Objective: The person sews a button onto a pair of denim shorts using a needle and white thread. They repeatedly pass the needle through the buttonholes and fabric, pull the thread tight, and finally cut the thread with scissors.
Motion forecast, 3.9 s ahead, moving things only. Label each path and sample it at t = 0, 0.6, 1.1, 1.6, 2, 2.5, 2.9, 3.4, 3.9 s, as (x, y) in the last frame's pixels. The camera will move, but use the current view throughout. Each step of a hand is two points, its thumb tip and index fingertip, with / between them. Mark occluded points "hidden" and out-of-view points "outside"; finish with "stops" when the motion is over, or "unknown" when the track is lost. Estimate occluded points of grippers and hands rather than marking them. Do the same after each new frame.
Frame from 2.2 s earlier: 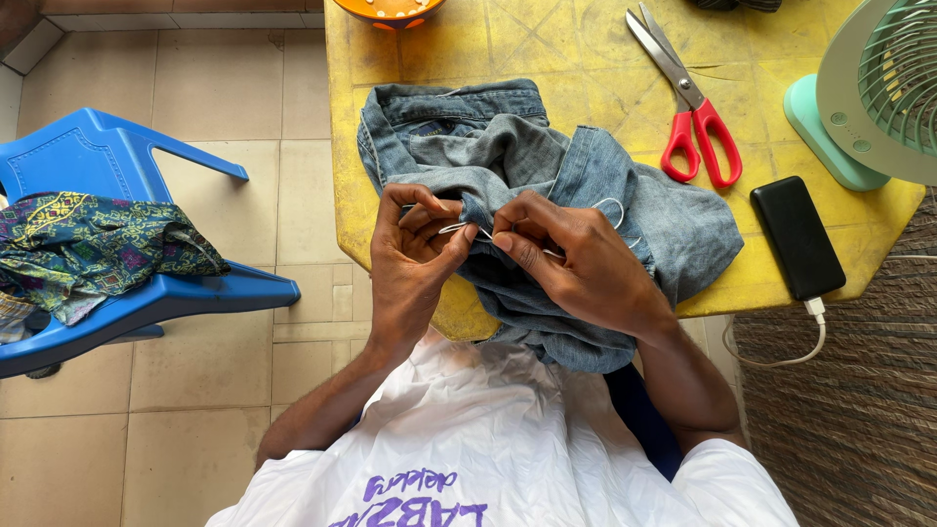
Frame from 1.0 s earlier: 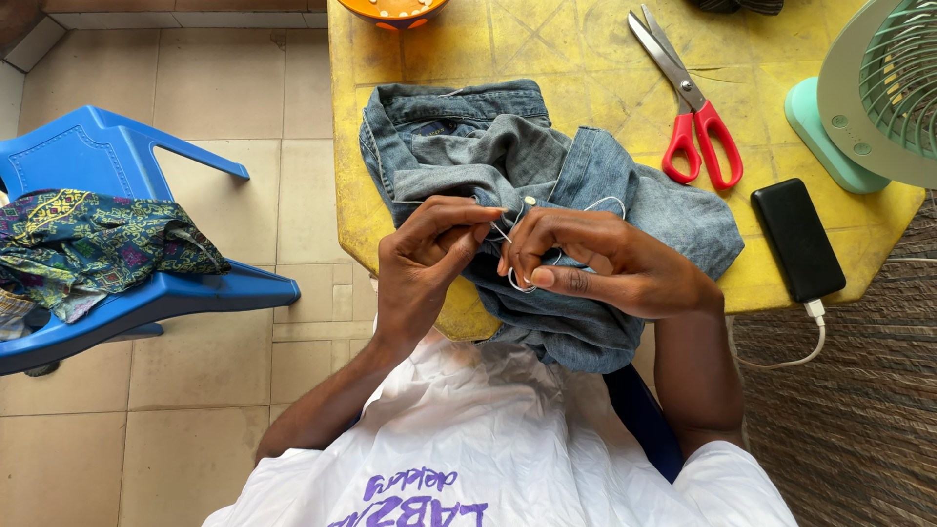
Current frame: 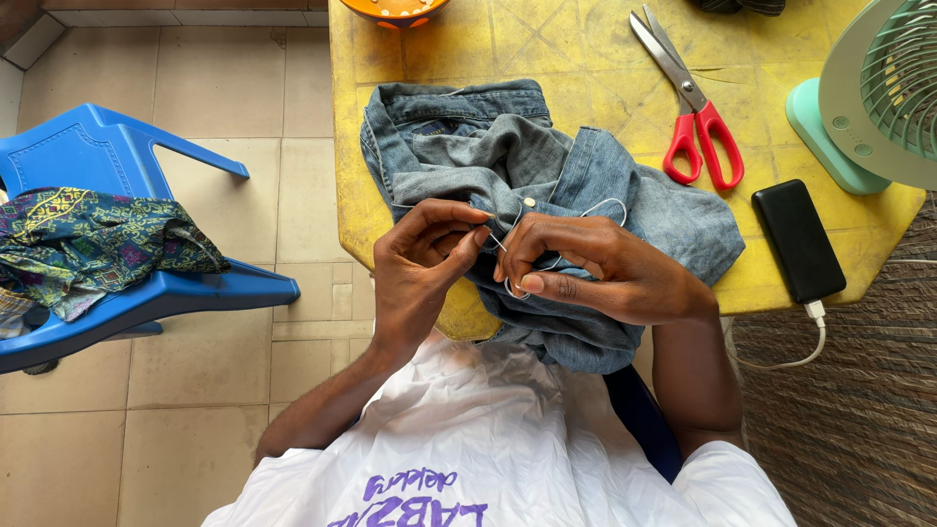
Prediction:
red-handled scissors: (694, 101) (694, 101) (694, 101) (694, 101) (694, 101) (635, 71) (593, 71) (597, 82) (591, 228)
blue denim garment: (548, 220) (550, 221) (549, 224) (548, 224) (499, 210) (499, 210) (499, 210) (496, 222) (508, 231)
needle with white thread: (498, 242) (501, 249) (511, 252) (537, 247) (535, 243) (463, 236) (400, 229) (419, 194) (446, 193)
left hand: (479, 240)/(476, 216) (491, 239)/(482, 221) (494, 242)/(500, 226) (512, 265)/(522, 247) (519, 257)/(523, 241) (451, 251)/(452, 237) (394, 243)/(391, 230) (407, 209)/(405, 192) (427, 199)/(433, 189)
right hand: (526, 292)/(521, 287) (532, 318)/(532, 308) (538, 314)/(537, 304) (585, 214)/(572, 211) (678, 128)/(686, 118) (623, 130)/(647, 107) (601, 126)/(614, 106) (631, 147)/(627, 116) (666, 294)/(635, 230)

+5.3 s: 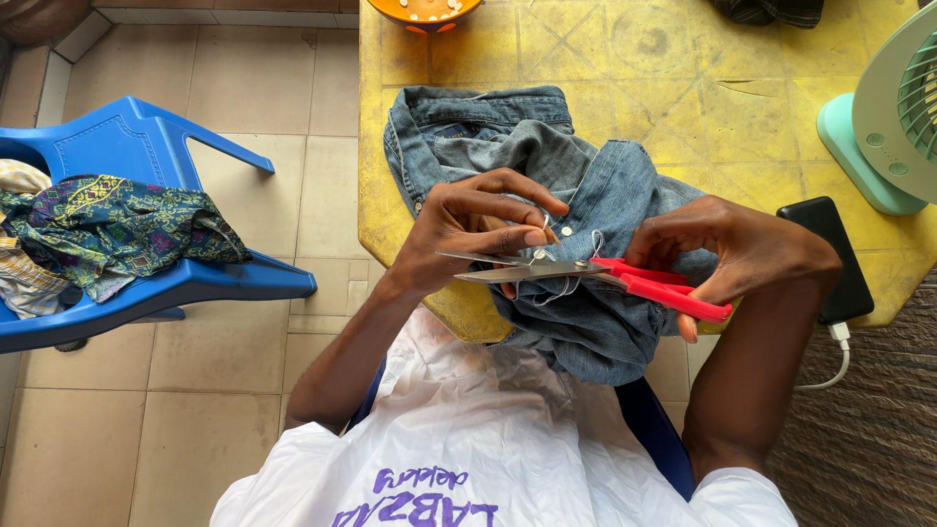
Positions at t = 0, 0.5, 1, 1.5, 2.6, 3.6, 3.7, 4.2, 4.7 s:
red-handled scissors: (593, 269) (587, 270) (591, 245) (704, 97) (727, 99) stops
blue denim garment: (556, 231) (553, 232) (551, 229) (562, 231) (579, 231) (572, 237) stops
needle with white thread: (546, 224) (544, 222) (545, 207) (535, 195) (535, 184) (553, 192) (556, 192) (552, 173) (545, 187)
left hand: (529, 238)/(543, 226) (531, 238)/(545, 223) (527, 225)/(539, 209) (527, 203)/(528, 196) (527, 193)/(528, 185) (536, 212)/(539, 200) (533, 220)/(540, 207) (533, 204)/(543, 169) (534, 206)/(537, 189)
right hand: (683, 346)/(627, 277) (683, 350)/(622, 278) (674, 315)/(632, 254) (689, 147)/(713, 121) (548, 232)/(563, 200) (570, 190)/(576, 178) (571, 185)/(578, 173) (559, 200)/(562, 187) (565, 198)/(566, 188)

